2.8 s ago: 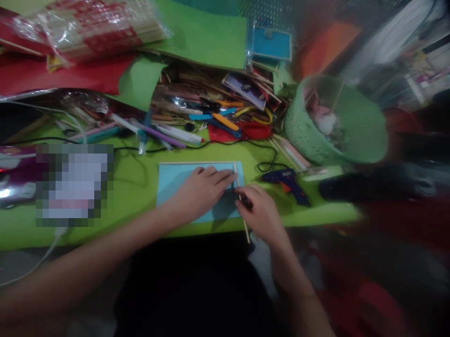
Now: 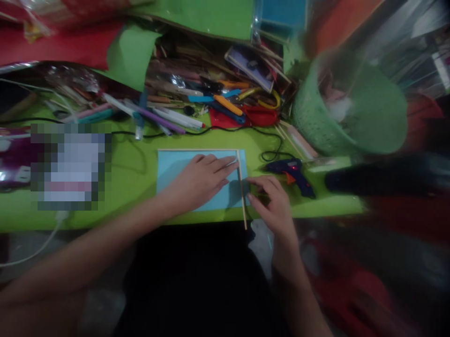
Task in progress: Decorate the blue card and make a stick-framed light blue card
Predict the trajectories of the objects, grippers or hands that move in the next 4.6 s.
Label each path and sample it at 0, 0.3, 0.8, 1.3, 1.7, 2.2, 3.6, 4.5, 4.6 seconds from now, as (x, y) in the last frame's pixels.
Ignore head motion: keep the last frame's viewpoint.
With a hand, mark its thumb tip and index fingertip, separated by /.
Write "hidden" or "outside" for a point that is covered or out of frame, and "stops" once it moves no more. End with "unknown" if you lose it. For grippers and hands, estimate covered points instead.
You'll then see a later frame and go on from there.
purple pen: (163, 122) (163, 122) (168, 124) (174, 97) (263, 205) hidden (285, 181) (273, 156) (269, 153)
left hand: (225, 179)/(238, 166) (205, 158)/(215, 148) (146, 120)/(157, 115) (156, 108)/(156, 101) (243, 213)/(231, 210) (210, 206)/(202, 218) (224, 178)/(238, 170) stops
right hand: (251, 194)/(247, 181) (253, 194)/(252, 184) (255, 194)/(252, 185) (257, 192)/(255, 183) (259, 210)/(246, 199) unknown

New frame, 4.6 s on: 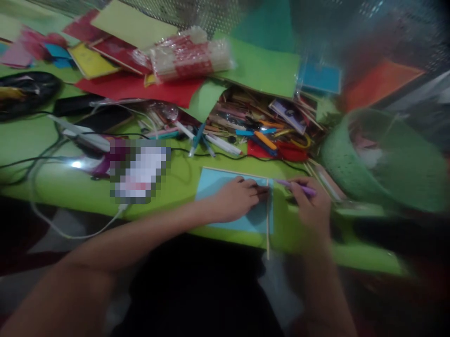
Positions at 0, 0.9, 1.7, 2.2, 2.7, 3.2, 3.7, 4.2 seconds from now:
purple pen: (297, 186) (292, 185) (291, 185) (291, 187) (291, 193) (292, 205) (294, 222) (296, 237)
right hand: (293, 183)/(290, 183) (289, 181)/(288, 183) (286, 181)/(284, 183) (287, 183)/(284, 187) (288, 186)/(286, 193) (287, 198)/(286, 206) (288, 215)/(289, 224) (288, 230)/(290, 240)

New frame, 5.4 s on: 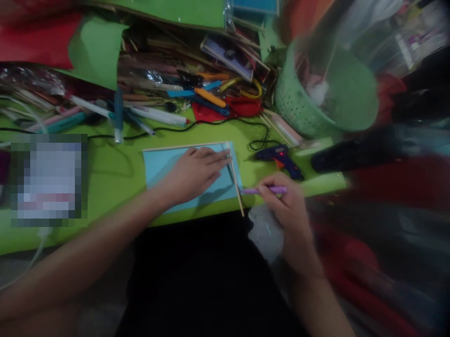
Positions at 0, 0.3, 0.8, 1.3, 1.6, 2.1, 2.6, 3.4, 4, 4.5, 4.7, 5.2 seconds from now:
thin wooden stick: (235, 180) (235, 181) (233, 181) (233, 181) (233, 181) (233, 181) (230, 175) (178, 121) (144, 101) (148, 99) stops
purple pen: (264, 190) (266, 177) (244, 166) (238, 167) (237, 167) (177, 105) (142, 106) hidden hidden (132, 111) stops
left hand: (218, 173)/(230, 160) (218, 165)/(228, 157) (216, 169)/(218, 169) (210, 167)/(219, 157) (211, 166)/(219, 157) (160, 121)/(163, 119) (131, 114)/(135, 110) (123, 104)/(132, 97) (130, 105)/(142, 106) (143, 120)/(157, 123) (149, 124)/(161, 126) (166, 138)/(172, 139)
right hand: (259, 186)/(260, 192) (264, 171)/(260, 173) (240, 160)/(237, 162) (235, 158)/(234, 164) (231, 157)/(233, 166) (232, 175)/(240, 162) (246, 201)/(243, 197) (219, 146)/(209, 144) (242, 95)/(234, 87) (243, 95)/(235, 81) (243, 97)/(237, 82) (248, 95)/(241, 89)

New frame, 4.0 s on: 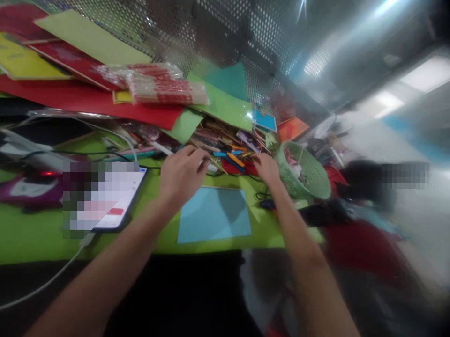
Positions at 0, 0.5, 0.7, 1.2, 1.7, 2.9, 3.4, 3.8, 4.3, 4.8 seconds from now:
light blue card: (214, 213) (214, 213) (214, 213) (214, 213) (214, 213) (220, 219) (228, 218) (219, 197) (207, 176) (208, 181)
red and yellow handled scissors: (250, 157) (250, 157) (250, 157) (257, 160) (284, 187) (279, 201) (281, 201) (282, 201) (284, 202) (276, 205)
left hand: (205, 159)/(207, 159) (212, 169)/(215, 171) (214, 171)/(215, 173) (212, 180)/(212, 180) (204, 181)/(207, 184) (221, 199)/(217, 188) (219, 199)/(222, 196) (211, 177)/(215, 176) (198, 154)/(193, 160) (203, 159)/(198, 164)
right hand: (255, 162)/(250, 157) (254, 162)/(250, 153) (254, 163)/(251, 154) (260, 163)/(254, 158) (284, 193)/(278, 173) (285, 211)/(275, 194) unknown

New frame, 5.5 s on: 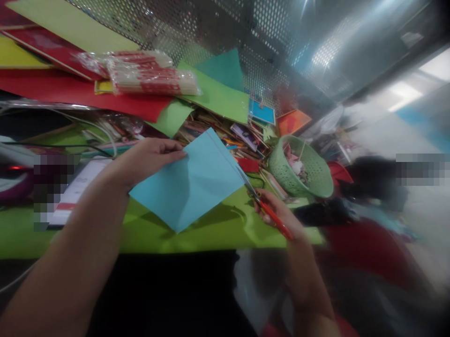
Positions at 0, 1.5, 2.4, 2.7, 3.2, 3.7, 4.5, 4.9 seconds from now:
light blue card: (191, 180) (190, 181) (190, 185) (193, 192) (193, 193) (192, 195) (194, 204) (194, 209)
left hand: (187, 156)/(184, 161) (187, 157)/(183, 163) (188, 158)/(184, 164) (193, 163)/(186, 170) (193, 164)/(187, 170) (194, 163)/(186, 170) (196, 169)/(188, 175) (199, 173)/(190, 179)
right hand: (259, 218)/(251, 191) (255, 216)/(251, 193) (254, 215)/(251, 194) (254, 215)/(250, 193) (254, 216)/(250, 194) (251, 214)/(249, 194) stops

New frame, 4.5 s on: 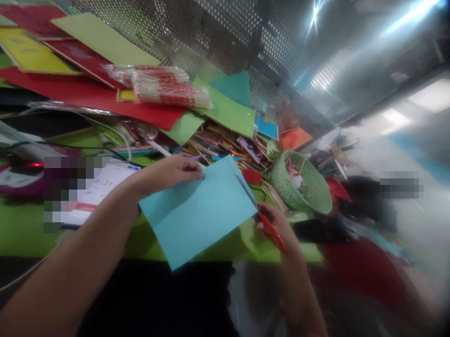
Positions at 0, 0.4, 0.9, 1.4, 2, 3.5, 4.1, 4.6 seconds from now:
light blue card: (200, 212) (200, 217) (201, 220) (200, 221) (200, 225) (199, 229) (207, 224) (207, 224)
left hand: (205, 178)/(196, 183) (208, 182)/(198, 187) (208, 182)/(198, 188) (208, 184)/(197, 190) (208, 187)/(198, 192) (208, 190)/(197, 194) (204, 188)/(203, 192) (200, 155)/(195, 156)
right hand: (252, 224)/(250, 205) (252, 225)/(248, 205) (251, 224)/(248, 206) (252, 227)/(247, 202) (251, 231)/(247, 202) (245, 216)/(246, 203) (249, 217)/(252, 200) (252, 229)/(253, 212)

